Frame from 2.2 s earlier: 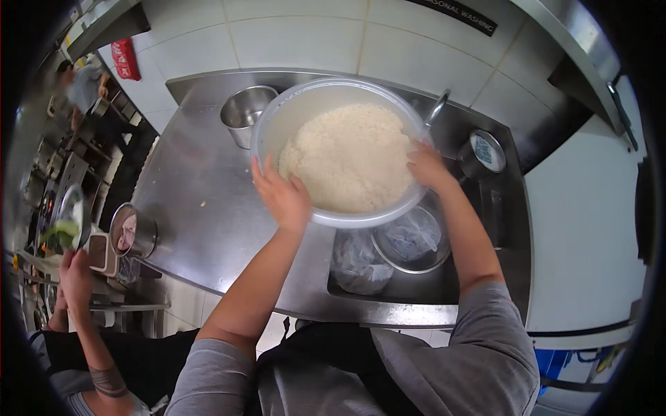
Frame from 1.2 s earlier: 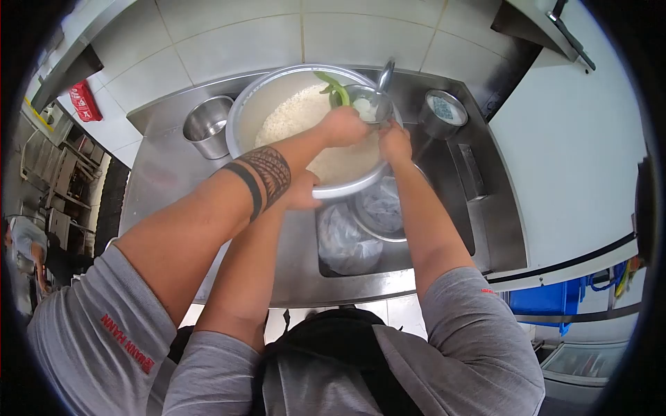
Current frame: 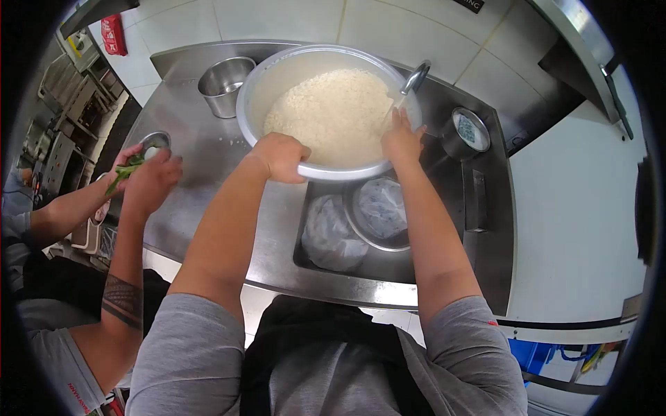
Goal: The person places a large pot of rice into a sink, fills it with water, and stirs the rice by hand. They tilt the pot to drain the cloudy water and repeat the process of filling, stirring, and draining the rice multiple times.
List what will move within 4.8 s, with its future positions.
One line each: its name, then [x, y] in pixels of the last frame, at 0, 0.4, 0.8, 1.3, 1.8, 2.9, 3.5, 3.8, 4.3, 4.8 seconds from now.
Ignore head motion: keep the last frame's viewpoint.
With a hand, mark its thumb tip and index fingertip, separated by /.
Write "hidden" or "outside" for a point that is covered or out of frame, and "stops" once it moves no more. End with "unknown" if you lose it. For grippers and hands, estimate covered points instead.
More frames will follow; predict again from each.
right hand: [391, 132]/[397, 114] [390, 134]/[393, 112] [387, 132]/[392, 113] [390, 137]/[396, 124] [390, 136]/[393, 135] [389, 135]/[394, 134] [388, 138]/[394, 135] [388, 136]/[395, 133] [390, 129]/[392, 111] [390, 130]/[393, 114]

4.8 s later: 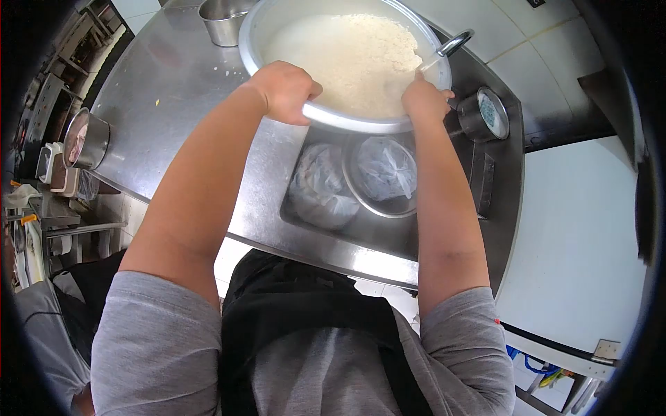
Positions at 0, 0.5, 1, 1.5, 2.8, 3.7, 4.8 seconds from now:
large metal pot of rice: [346, 58] [345, 59] [343, 57] [339, 53] [337, 53] [337, 54] [335, 43]
right hand: [417, 88]/[422, 73] [416, 90]/[421, 76] [418, 87]/[421, 79] [417, 85]/[415, 73] [419, 82]/[415, 81] [415, 86]/[414, 87] [296, 74]/[301, 59]

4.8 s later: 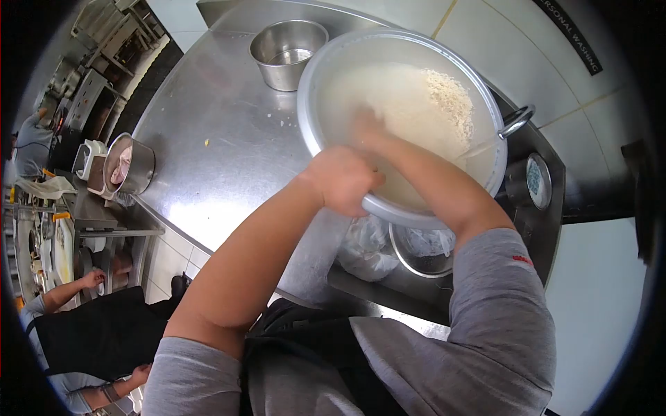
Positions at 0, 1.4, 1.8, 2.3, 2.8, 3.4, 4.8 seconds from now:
right hand: [354, 132]/[359, 114] [439, 95]/[439, 95] [452, 165]/[454, 161] [420, 91]/[423, 91] [449, 161]/[448, 154] [367, 108]/[365, 88] [461, 144]/[459, 142]

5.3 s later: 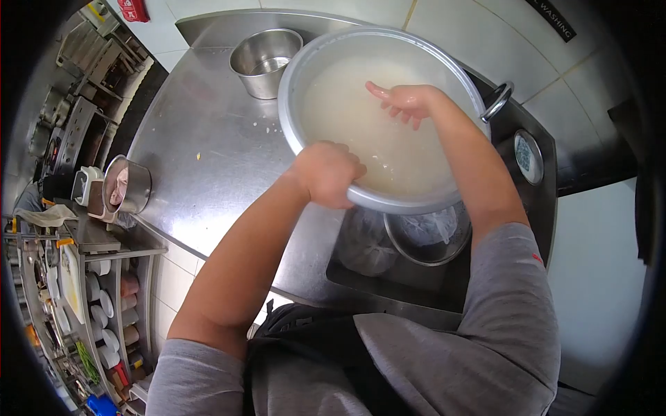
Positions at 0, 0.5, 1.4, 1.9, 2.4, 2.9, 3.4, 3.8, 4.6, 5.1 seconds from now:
large metal pot of rice: [384, 120] [385, 121] [385, 118] [354, 144] [290, 185] stops
left hand: [350, 194]/[345, 179] [351, 192]/[348, 179] [351, 195]/[345, 181] [271, 238]/[267, 215] [191, 190]/[184, 191] [212, 209]/[206, 200] [204, 208]/[199, 204] [226, 207]/[223, 191] [269, 230]/[282, 217] [270, 158]/[276, 132]
right hand: [368, 87]/[389, 106] [453, 99]/[449, 97] [484, 135]/[474, 129] [444, 209]/[461, 199] [292, 320]/[321, 295] [448, 174]/[465, 156] [451, 152]/[464, 131] [419, 168]/[418, 158] [309, 227]/[299, 209] [321, 153]/[315, 131]

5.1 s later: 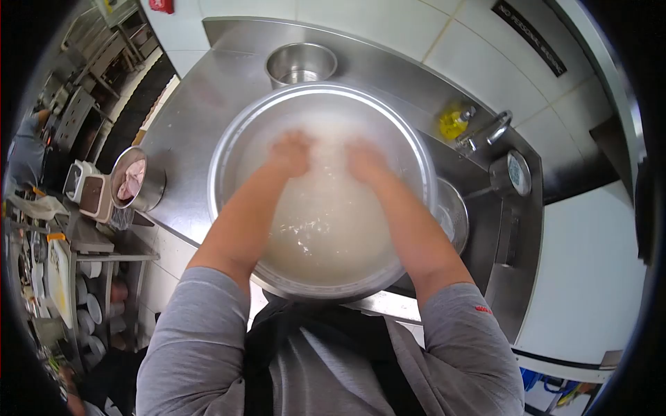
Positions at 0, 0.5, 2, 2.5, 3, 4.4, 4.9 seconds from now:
large metal pot of rice: [323, 190] [323, 190] [323, 190] [323, 190] [323, 190] [312, 201] [309, 199]
left hand: [307, 164]/[312, 140] [298, 222]/[308, 184] [290, 227]/[301, 209] [276, 221]/[283, 187] [290, 234]/[303, 196] [224, 177]/[203, 157] [220, 175]/[207, 159]
right hand: [352, 163]/[346, 143] [353, 221]/[337, 189] [346, 243]/[346, 235] [322, 167]/[318, 149] [333, 232]/[331, 212] [284, 166]/[317, 183] [252, 174]/[270, 173]

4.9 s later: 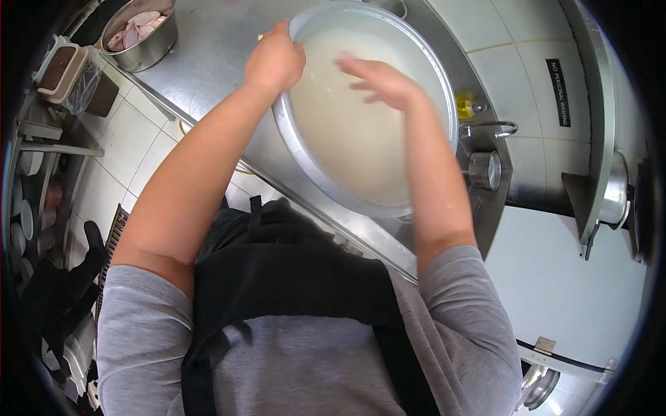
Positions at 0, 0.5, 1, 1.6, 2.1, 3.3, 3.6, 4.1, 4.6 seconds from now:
left hand: [297, 42]/[282, 22] [296, 42]/[282, 21] [329, 64]/[334, 49] [453, 74]/[455, 73] [386, 53]/[384, 49] [358, 138]/[366, 110] [358, 165]/[361, 153] [360, 88]/[363, 68] [341, 156]/[358, 133]
right hand: [345, 58]/[338, 68] [413, 97]/[397, 123] [433, 130]/[424, 124] [458, 89]/[452, 76] [443, 100]/[443, 94] [384, 100]/[387, 83] [369, 158]/[362, 146] [393, 106]/[392, 88] [387, 171]/[378, 149]

